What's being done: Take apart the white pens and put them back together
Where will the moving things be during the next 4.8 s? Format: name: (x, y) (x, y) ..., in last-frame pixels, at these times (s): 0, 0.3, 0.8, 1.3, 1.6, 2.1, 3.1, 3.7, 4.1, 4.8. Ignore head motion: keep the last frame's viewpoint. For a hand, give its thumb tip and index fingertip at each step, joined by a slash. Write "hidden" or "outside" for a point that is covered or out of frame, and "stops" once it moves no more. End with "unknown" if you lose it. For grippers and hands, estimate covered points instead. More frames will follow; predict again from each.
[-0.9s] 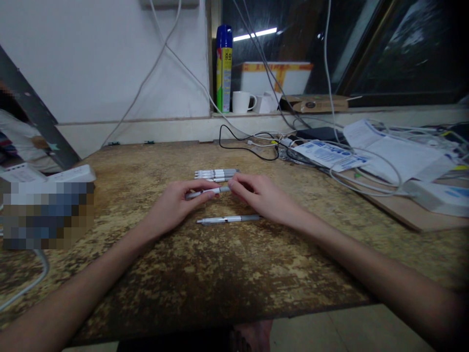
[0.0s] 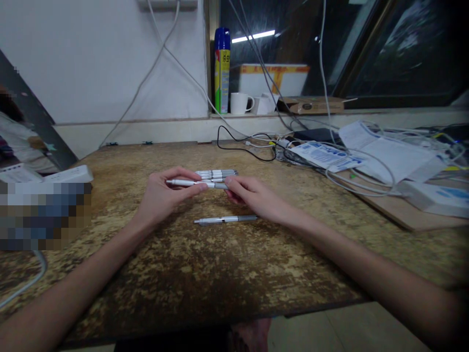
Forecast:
white pen with grey grip: (198, 184) (193, 182) (210, 187) (265, 169) (260, 172) (261, 170) (261, 170) (239, 177) (221, 198) (224, 208)
left hand: (209, 187)/(201, 181) (204, 178)/(206, 177) (217, 192)/(220, 197) (207, 185)/(214, 193) (208, 185)/(214, 194) (210, 189)/(215, 198) (209, 188)/(215, 197) (213, 191)/(213, 171) (222, 203)/(221, 199) (203, 211)/(201, 212)
right hand: (224, 180)/(232, 201) (216, 197)/(214, 195) (218, 184)/(212, 184) (279, 129)/(276, 152) (280, 133)/(281, 158) (282, 131)/(275, 155) (276, 134)/(270, 146) (232, 170)/(234, 173) (219, 200)/(221, 199) (236, 206)/(239, 209)

